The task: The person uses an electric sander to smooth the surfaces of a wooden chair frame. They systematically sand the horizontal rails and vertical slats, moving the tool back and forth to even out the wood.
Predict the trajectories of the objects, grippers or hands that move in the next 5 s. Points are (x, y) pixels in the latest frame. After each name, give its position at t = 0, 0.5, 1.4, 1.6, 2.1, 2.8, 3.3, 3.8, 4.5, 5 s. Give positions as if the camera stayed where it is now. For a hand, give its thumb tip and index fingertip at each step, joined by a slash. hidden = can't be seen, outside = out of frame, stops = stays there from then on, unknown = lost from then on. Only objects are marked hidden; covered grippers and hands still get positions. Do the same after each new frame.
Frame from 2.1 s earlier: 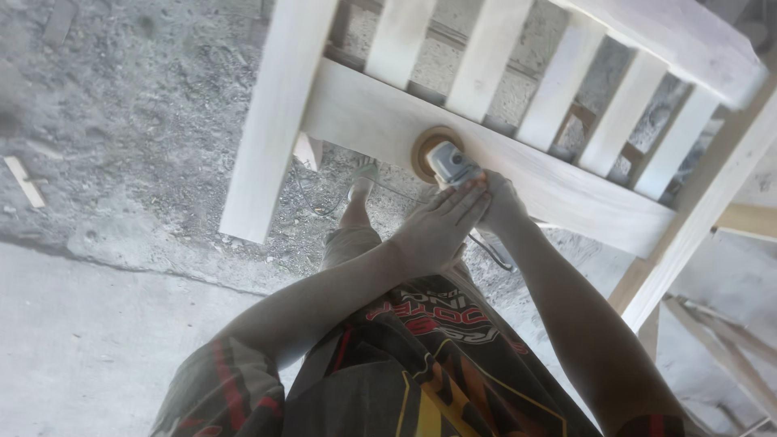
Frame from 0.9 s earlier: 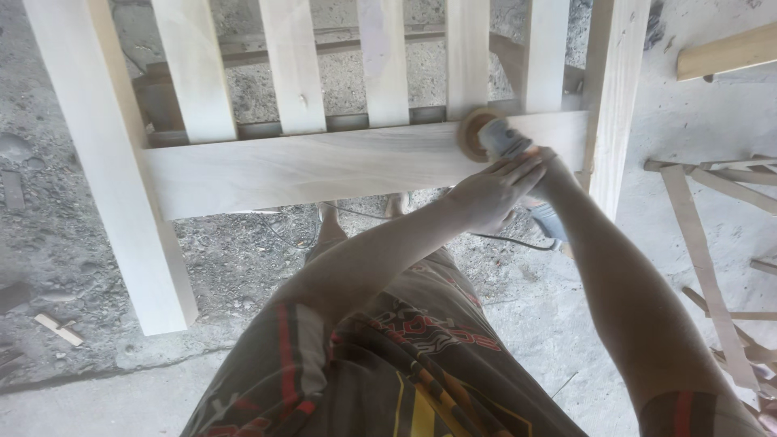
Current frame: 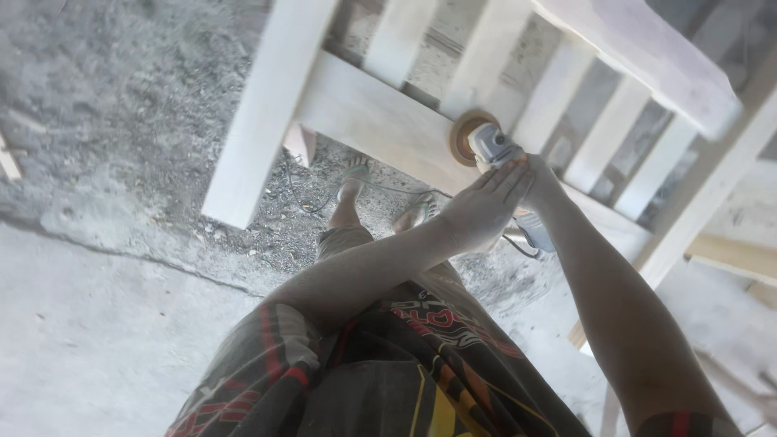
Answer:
orange and grey corded disc sander: (497, 153) (364, 82) (554, 206) (587, 220) (580, 214) (546, 211) (442, 112) (344, 53) (523, 157) (575, 185)
left hand: (498, 217)/(523, 172) (368, 140)/(377, 83) (555, 255)/(596, 227) (592, 263)/(635, 245) (594, 253)/(626, 239) (548, 253)/(557, 238) (481, 195)/(428, 144) (371, 142)/(316, 81) (526, 228)/(508, 154) (554, 252)/(549, 174)
right hand: (505, 164)/(498, 166) (385, 109)/(387, 108) (530, 236)/(533, 231) (554, 254)/(554, 239) (533, 233)/(542, 214) (514, 230)/(517, 228) (418, 136)/(426, 136) (326, 71)/(320, 70) (501, 171)/(492, 162) (556, 194)/(551, 179)

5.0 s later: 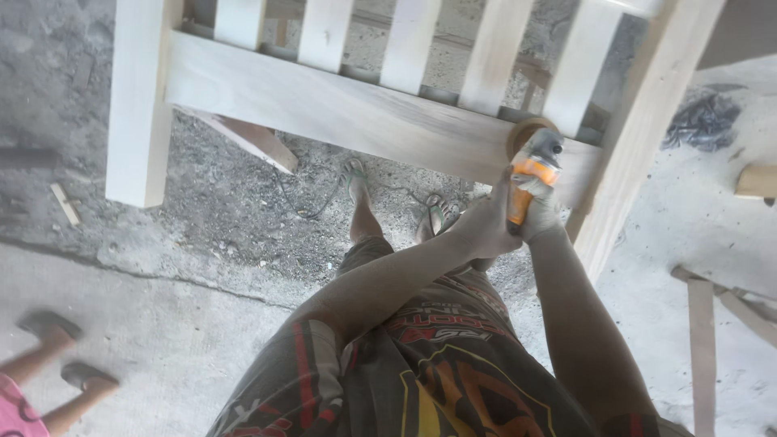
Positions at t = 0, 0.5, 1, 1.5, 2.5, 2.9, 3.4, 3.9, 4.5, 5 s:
orange and grey corded disc sander: (534, 170) (319, 117) (223, 111) (374, 161) (364, 172) (241, 136) (306, 169) (563, 235) (597, 226) (606, 223)
left hand: (516, 241)/(501, 163) (334, 192)/(290, 135) (261, 186)/(200, 138) (391, 233)/(344, 174) (374, 247)/(331, 189) (275, 209)/(222, 159) (322, 247)/(279, 186) (534, 304)/(544, 229) (571, 292)/(576, 223) (585, 288)/(583, 220)
right hand: (519, 182)/(517, 166) (315, 134)/(315, 129) (222, 132)/(226, 127) (368, 178)/(367, 169) (359, 191)/(354, 186) (239, 154)/(239, 148) (299, 189)/(299, 180) (541, 246)/(534, 230) (580, 233)/(570, 218) (589, 231)/(582, 217)

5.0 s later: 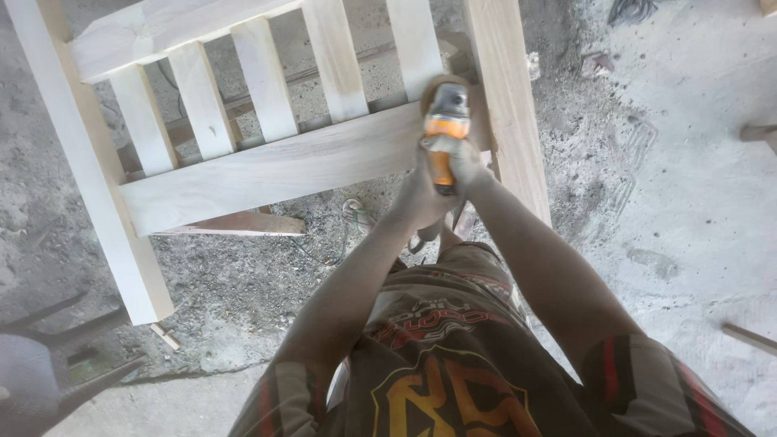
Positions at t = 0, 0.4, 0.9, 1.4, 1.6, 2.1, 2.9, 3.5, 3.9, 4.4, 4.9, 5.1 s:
orange and grey corded disc sander: (446, 125) (427, 137) (451, 127) (453, 125) (449, 142) (424, 172) (389, 142) (437, 135) (312, 170) (331, 153) (431, 122) (447, 145)
left hand: (462, 194)/(424, 135) (450, 207)/(408, 140) (462, 204)/(423, 141) (464, 204)/(428, 138) (467, 213)/(422, 147) (436, 244)/(396, 180) (416, 215)/(369, 159) (457, 213)/(406, 146) (358, 221)/(302, 195) (371, 211)/(320, 177) (455, 201)/(407, 133) (461, 229)/(422, 153)
right hand: (430, 142)/(428, 131) (413, 155)/(410, 145) (434, 149)/(431, 138) (436, 147)/(433, 134) (437, 160)/(435, 146) (414, 193)/(408, 180) (383, 165)/(386, 152) (437, 153)/(431, 136) (317, 192)/(312, 182) (336, 181)/(333, 173) (425, 144)/(419, 126) (437, 167)/(430, 150)

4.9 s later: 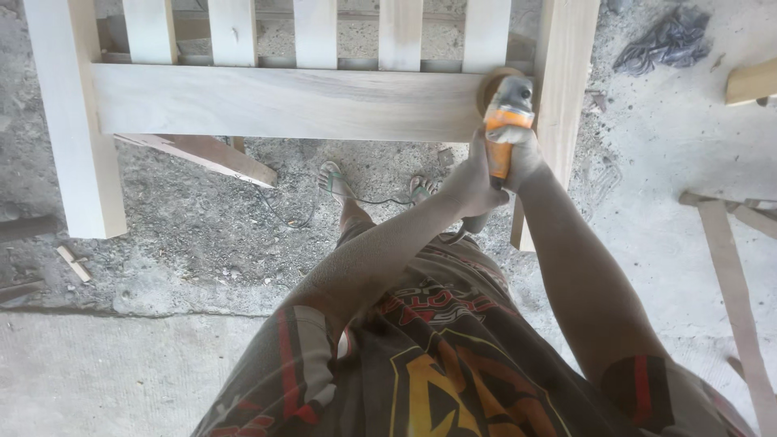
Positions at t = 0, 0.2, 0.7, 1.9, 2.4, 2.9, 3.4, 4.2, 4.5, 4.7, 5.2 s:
orange and grey corded disc sander: (507, 119) (514, 145) (390, 168) (337, 140) (200, 148) (265, 163) (451, 158) (241, 163) (259, 166) (327, 167) (391, 155)
left hand: (504, 198)/(477, 122) (500, 226)/(482, 145) (414, 239)/(371, 188) (372, 210)/(309, 158) (250, 208)/(193, 178) (306, 221)/(251, 187) (462, 238)/(428, 169) (260, 235)/(215, 188) (277, 243)/(235, 193) (335, 242)/(300, 183) (394, 234)/(372, 166)
right hand: (497, 137)/(487, 119) (500, 162)/(490, 145) (380, 194)/(374, 182) (339, 157)/(337, 146) (199, 170)/(205, 167) (265, 180)/(266, 178) (441, 172)/(432, 159) (242, 169)/(242, 163) (260, 183)/(260, 172) (328, 187)/(327, 166) (386, 171)/(386, 147)

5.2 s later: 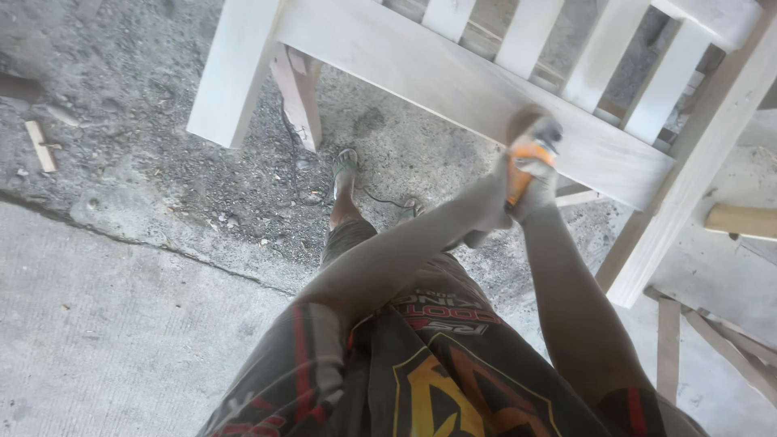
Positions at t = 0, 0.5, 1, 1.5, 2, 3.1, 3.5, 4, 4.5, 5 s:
orange and grey corded disc sander: (532, 153) (377, 96) (356, 76) (390, 94) (489, 155) (426, 121) (351, 104) (503, 183) (612, 244) (575, 213)
left hand: (509, 225)/(504, 156) (370, 179)/(341, 105) (344, 156)/(323, 72) (378, 173)/(355, 103) (471, 226)/(458, 161) (409, 201)/(394, 137) (367, 181)/(327, 120) (490, 248)/(483, 185) (576, 298)/(587, 236) (550, 277)/(546, 218)
right hand: (522, 166)/(516, 144) (365, 113)/(361, 102) (343, 92)/(339, 84) (374, 111)/(370, 100) (475, 171)/(467, 158) (414, 142)/(409, 127) (339, 122)/(333, 110) (490, 194)/(483, 178) (600, 251)/(592, 230) (562, 224)/(554, 208)

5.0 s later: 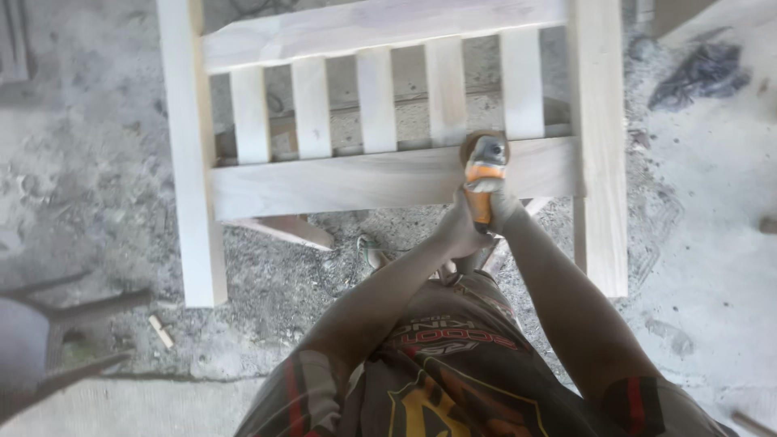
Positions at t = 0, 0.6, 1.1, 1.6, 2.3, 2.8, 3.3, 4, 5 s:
orange and grey corded disc sander: (484, 171) (273, 143) (303, 61) (325, 112) (317, 96) (302, 112) (304, 130) (322, 121) (292, 69)
left hand: (492, 243)/(463, 190) (308, 199)/(262, 170) (287, 272)/(289, 283) (158, 288)/(164, 286) (184, 229)/(196, 236) (186, 224)/(199, 236) (184, 223)/(199, 238) (181, 222)/(196, 234) (186, 229)/(199, 233)
right hand: (475, 188)/(470, 177) (263, 165)/(271, 152) (291, 88)/(297, 64) (320, 138)/(331, 116) (315, 129)/(328, 108) (296, 136)/(312, 116) (299, 155)/(316, 135) (317, 148)/(332, 129) (293, 99)/(305, 74)

